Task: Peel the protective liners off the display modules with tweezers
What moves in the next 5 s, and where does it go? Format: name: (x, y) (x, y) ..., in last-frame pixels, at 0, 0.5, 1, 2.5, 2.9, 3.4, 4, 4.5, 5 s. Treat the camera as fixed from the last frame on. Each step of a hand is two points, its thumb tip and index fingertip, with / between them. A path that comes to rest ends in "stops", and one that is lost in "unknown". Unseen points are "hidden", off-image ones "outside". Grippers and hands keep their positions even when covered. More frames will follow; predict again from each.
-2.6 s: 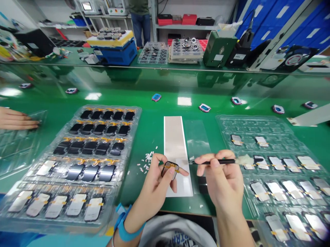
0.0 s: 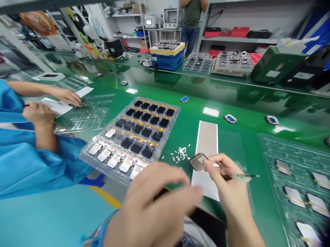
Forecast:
black tweezers with taped grip: (235, 177) (159, 132) (123, 123) (228, 190) (232, 185) (236, 183) (242, 181) (242, 180) (218, 185)
display module with orange flex cable: (198, 162) (140, 136) (117, 133) hidden hidden (120, 135) stops
display module with orange flex cable: (127, 142) (127, 142) (127, 142) (127, 142) (127, 142) (127, 142) (123, 142) (148, 150) (191, 161)
right hand: (201, 160)/(205, 167) (144, 133)/(147, 137) (122, 131)/(122, 135) (204, 178)/(204, 183) (208, 176)/(207, 179) unknown

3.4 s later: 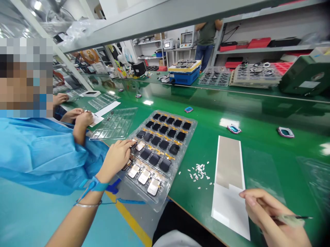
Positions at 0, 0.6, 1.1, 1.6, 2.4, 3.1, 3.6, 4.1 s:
black tweezers with taped grip: (274, 221) (281, 220) (281, 218) (248, 218) (230, 188) (245, 181) (246, 180) (246, 187)
display module with orange flex cable: (146, 153) (143, 153) (167, 165) (213, 182) (202, 178) (210, 182) stops
left hand: (129, 148)/(136, 142) (144, 151)/(144, 148) (172, 159)/(172, 167) (219, 181)/(220, 184) (206, 172)/(208, 175) (213, 180)/(210, 182) stops

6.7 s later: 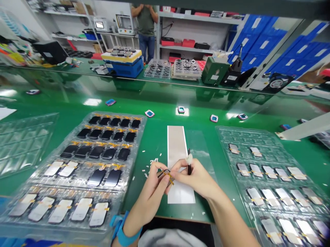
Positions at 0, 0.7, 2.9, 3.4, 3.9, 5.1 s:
black tweezers with taped grip: (189, 163) (189, 164) hidden (199, 162) (201, 162) (215, 172)
display module with orange flex cable: (165, 177) (165, 177) hidden hidden hidden (176, 171)

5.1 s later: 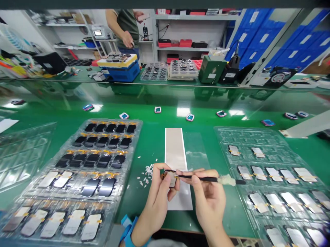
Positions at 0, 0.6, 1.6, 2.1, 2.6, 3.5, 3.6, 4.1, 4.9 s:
black tweezers with taped grip: (210, 179) (211, 179) hidden hidden (201, 178) (167, 207) (168, 199) (176, 168) (177, 179)
display module with orange flex cable: (171, 178) (171, 180) (69, 186) (72, 185) (76, 183) stops
display module with orange flex cable: (90, 187) (90, 187) (90, 187) (93, 184) (132, 188) (154, 187) (153, 186) (149, 183) (153, 183)
left hand: (168, 171)/(170, 173) (167, 173)/(171, 175) (83, 171)/(86, 173) (100, 182)/(96, 181) (129, 183)/(137, 187) (162, 181)/(164, 182) (160, 181)/(163, 182) (153, 176)/(152, 178) (155, 178)/(157, 180)

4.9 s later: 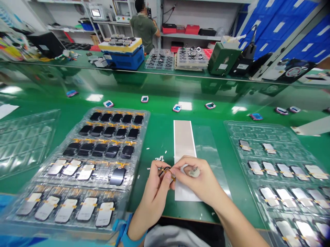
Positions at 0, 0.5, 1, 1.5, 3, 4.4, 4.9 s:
black tweezers with taped grip: (192, 172) (216, 156) (205, 158) (235, 171) (226, 176) (179, 200) (193, 162)
display module with orange flex cable: (166, 174) (182, 183) (185, 182) (176, 173) (90, 174) (101, 177) (101, 177)
display module with orange flex cable: (118, 176) (118, 176) (118, 176) (118, 176) (118, 176) (165, 180) (166, 179)
left hand: (168, 170)/(169, 172) (183, 185)/(188, 184) (183, 185)/(191, 178) (178, 166)/(178, 169) (104, 167)/(106, 171) (172, 176)/(175, 180) (168, 172)/(166, 175)
right hand: (170, 169)/(171, 175) (207, 153)/(200, 160) (190, 158)/(190, 160) (216, 166)/(218, 166) (209, 170)/(215, 173) (181, 176)/(173, 179) (170, 169)/(173, 177)

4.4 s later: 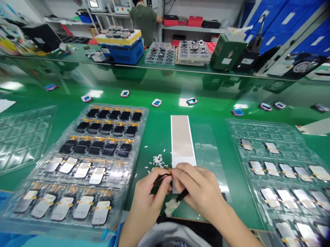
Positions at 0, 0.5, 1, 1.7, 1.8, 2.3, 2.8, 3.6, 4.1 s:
black tweezers with taped grip: (176, 201) (192, 162) (192, 169) (223, 148) (221, 149) (218, 149) (223, 149) (237, 174) (241, 175)
display module with orange flex cable: (163, 179) (164, 178) (166, 177) (186, 175) (189, 175) (192, 175) (190, 173) (182, 169) (181, 168)
left hand: (170, 176)/(173, 180) (166, 172)/(164, 175) (167, 172)/(167, 174) (186, 176)/(191, 175) (188, 175)/(195, 172) (188, 175)/(196, 170) (190, 173)/(196, 170) (181, 158)/(181, 161) (189, 163)/(185, 164)
right hand: (179, 176)/(170, 179) (167, 169)/(170, 178) (172, 172)/(173, 178) (209, 145)/(203, 152) (206, 147)/(204, 150) (202, 149)/(202, 151) (206, 147)/(207, 149) (215, 166)/(219, 168) (219, 167)/(224, 168)

